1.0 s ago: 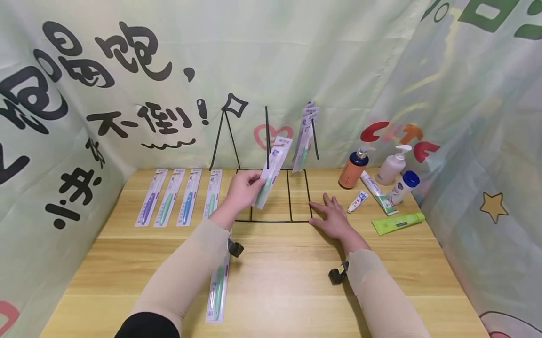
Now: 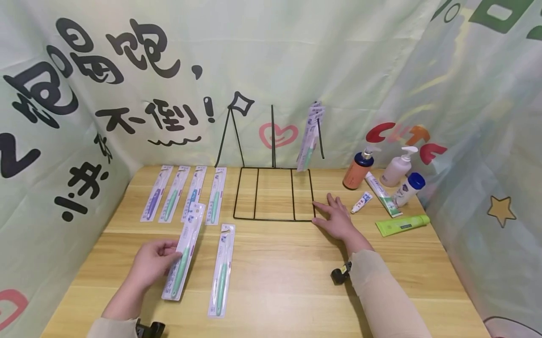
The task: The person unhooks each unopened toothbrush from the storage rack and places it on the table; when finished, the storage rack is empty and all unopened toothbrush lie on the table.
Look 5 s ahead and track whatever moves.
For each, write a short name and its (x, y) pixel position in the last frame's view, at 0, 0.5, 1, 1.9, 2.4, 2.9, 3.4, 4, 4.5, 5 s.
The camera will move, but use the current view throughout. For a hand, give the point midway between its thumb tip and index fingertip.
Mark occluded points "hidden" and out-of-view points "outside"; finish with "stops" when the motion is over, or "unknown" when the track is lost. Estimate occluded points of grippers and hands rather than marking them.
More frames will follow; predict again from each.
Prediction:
packaged green toothbrush: (183, 252) (179, 273) (181, 272) (193, 244) stops
packaged green toothbrush: (308, 140) (308, 140) (308, 140) (308, 140) (308, 140) (310, 138) (312, 146) (325, 160) (304, 195) (233, 222)
left hand: (182, 250) (178, 272) (180, 272) (259, 203) (301, 159) (311, 156) (314, 158) (319, 169) (299, 203) (230, 228)

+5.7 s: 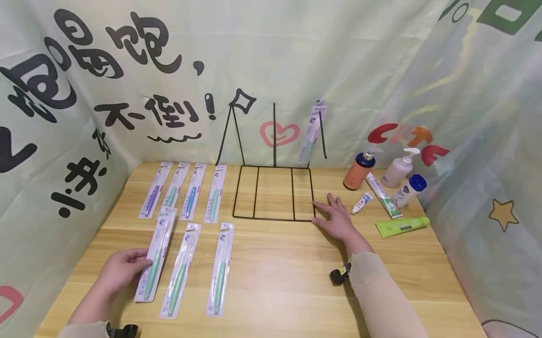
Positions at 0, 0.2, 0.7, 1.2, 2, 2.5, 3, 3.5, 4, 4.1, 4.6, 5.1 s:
packaged green toothbrush: (156, 254) (152, 265) (151, 268) (155, 265) stops
packaged green toothbrush: (311, 135) (311, 135) (311, 135) (311, 135) (311, 135) (311, 135) (311, 134) (313, 134) (314, 138) (316, 139) (331, 159) (297, 201)
left hand: (153, 257) (151, 266) (147, 270) (147, 259) (284, 172) (305, 147) (309, 148) (315, 146) (317, 150) (319, 152) (325, 167) (294, 206)

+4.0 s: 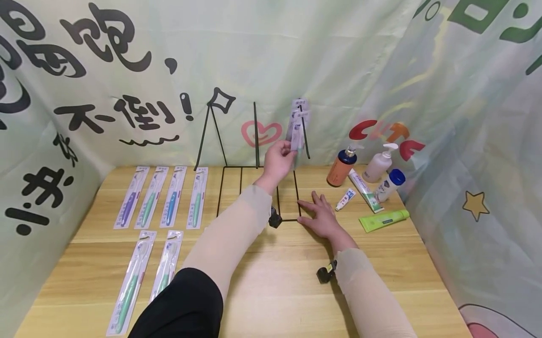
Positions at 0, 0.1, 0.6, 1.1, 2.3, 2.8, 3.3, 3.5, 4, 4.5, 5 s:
packaged green toothbrush: (297, 137) (299, 138) (314, 158) (282, 202) (88, 283) (87, 290) stops
packaged purple toothbrush: (296, 109) (296, 109) (296, 109) (296, 109) (296, 109) (296, 109) (296, 109) (296, 109) (296, 109) (296, 109) (292, 127)
left hand: (300, 149) (302, 151) (309, 166) (279, 207) (87, 276) (85, 285) (78, 276) (90, 251) (231, 199) (283, 154) (290, 135)

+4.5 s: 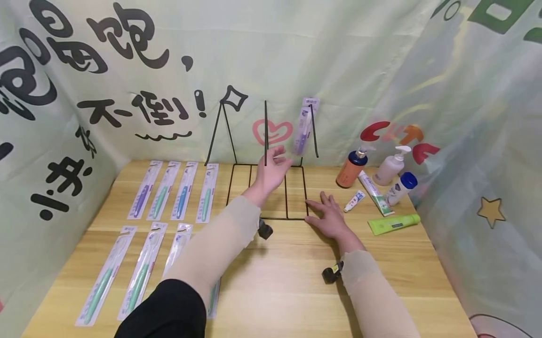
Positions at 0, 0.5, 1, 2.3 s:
left hand: (293, 153) (301, 135) (308, 135) unknown

